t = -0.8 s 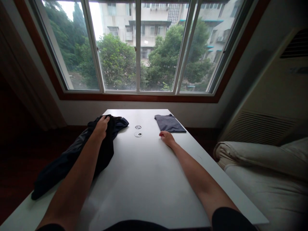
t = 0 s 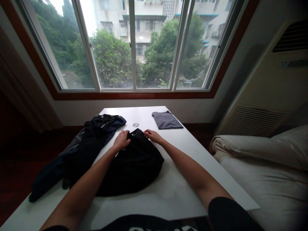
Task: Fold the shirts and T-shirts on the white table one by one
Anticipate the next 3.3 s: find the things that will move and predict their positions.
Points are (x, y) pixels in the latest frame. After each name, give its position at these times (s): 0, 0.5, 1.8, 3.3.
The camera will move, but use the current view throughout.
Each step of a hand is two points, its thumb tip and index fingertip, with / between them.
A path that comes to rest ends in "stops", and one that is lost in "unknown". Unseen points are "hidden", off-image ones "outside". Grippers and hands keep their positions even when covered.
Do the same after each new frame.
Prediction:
black polo shirt: (134, 164) (134, 165) (138, 165) (141, 161)
left hand: (129, 139)/(130, 133) (127, 136)/(128, 135) (133, 135)/(132, 136) (135, 134)/(134, 133)
right hand: (144, 133)/(144, 135) (144, 137)/(144, 136) (149, 131)/(151, 133) (150, 119)/(154, 120)

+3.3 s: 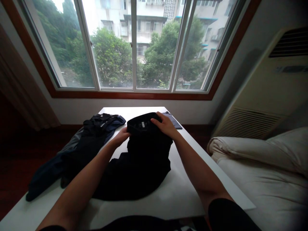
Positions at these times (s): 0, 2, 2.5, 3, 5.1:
black polo shirt: (142, 160) hidden hidden (138, 167) (137, 164)

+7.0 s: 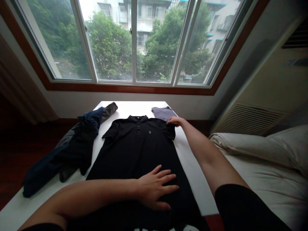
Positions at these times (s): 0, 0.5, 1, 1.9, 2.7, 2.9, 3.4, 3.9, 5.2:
black polo shirt: (139, 164) (138, 163) (136, 171) (133, 159) (130, 157) (131, 156) (132, 157) (132, 155) (128, 146)
left hand: (172, 214)/(181, 189) (167, 197)/(174, 182) (124, 132)/(120, 127) (107, 120)/(107, 119) (107, 114)/(105, 115) (111, 110)/(109, 110) (120, 120)/(120, 119) (119, 119)/(118, 117) (151, 172)/(153, 170)
right hand: (166, 124)/(168, 124) (153, 124)/(153, 124) (148, 128)/(148, 125) (144, 121)/(146, 118) (141, 124)/(141, 120) (138, 127)/(137, 123) (141, 122)/(140, 120) (143, 120)/(144, 118) (144, 111)/(144, 111)

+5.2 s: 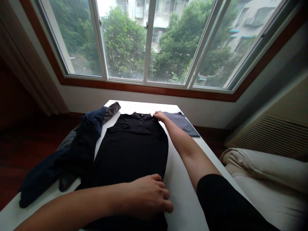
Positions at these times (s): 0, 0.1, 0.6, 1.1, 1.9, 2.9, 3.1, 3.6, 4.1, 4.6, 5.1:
black polo shirt: (132, 160) (128, 160) (125, 160) (125, 166) (125, 166) (122, 173) (122, 172) (122, 174) (123, 173) (124, 174) (123, 175)
left hand: (161, 214)/(164, 212) (150, 217)/(154, 214) (141, 214)/(148, 202) (156, 229)/(170, 207) (130, 161)/(135, 154) (108, 135)/(111, 135) (109, 135)/(111, 131) (109, 135)/(110, 135) (111, 145)/(107, 143) (105, 166)/(110, 157) (93, 212)/(96, 209)
right hand: (154, 117)/(154, 117) (151, 116)/(151, 116) (145, 117)/(143, 116) (140, 126)/(142, 122) (140, 132)/(140, 128) (122, 121)/(119, 120) (121, 119)/(118, 118) (117, 123)/(118, 123) (112, 123)/(115, 121) (116, 123)/(116, 123) (114, 122)/(117, 120)

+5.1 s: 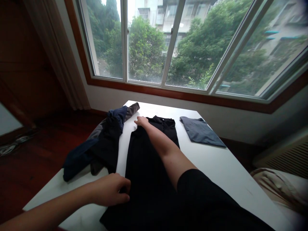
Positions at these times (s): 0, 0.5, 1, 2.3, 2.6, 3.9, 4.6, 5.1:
black polo shirt: (149, 172) (150, 172) (162, 172) (166, 177) (166, 177) (164, 179) (164, 176) (163, 170)
left hand: (127, 199)/(128, 198) (131, 202)/(132, 203) (143, 215)/(138, 213) (152, 222)/(159, 230) outside outside outside (147, 204)/(164, 193)
right hand: (136, 121)/(138, 120) (139, 119)/(139, 119) (150, 112)/(149, 114) (156, 126)/(154, 122) (156, 123)/(156, 118) (148, 124)/(149, 123) (164, 155)/(164, 144) (172, 158)/(167, 150)

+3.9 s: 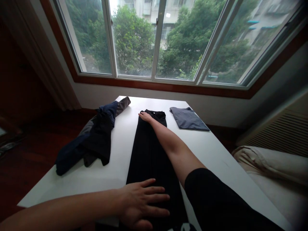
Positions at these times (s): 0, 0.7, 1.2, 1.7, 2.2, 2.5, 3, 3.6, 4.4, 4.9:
black polo shirt: (152, 160) (152, 159) (151, 155) (151, 160) (154, 166) (159, 207) (157, 173) (149, 160) (149, 164) (149, 164)
left hand: outside/(171, 216) (152, 221)/(169, 206) (136, 181)/(151, 170) (126, 186)/(141, 172) (130, 192)/(144, 193) outside (139, 125)/(140, 127) (137, 131)/(139, 128) (148, 142)/(149, 134) (147, 145)/(149, 138)
right hand: (138, 115)/(139, 115) (153, 142)/(154, 133) (160, 143)/(156, 137) (172, 192)/(157, 179) (176, 201)/(167, 201) outside (172, 129)/(171, 126) (161, 137)/(158, 134) (151, 149)/(150, 140) (157, 163)/(157, 150)

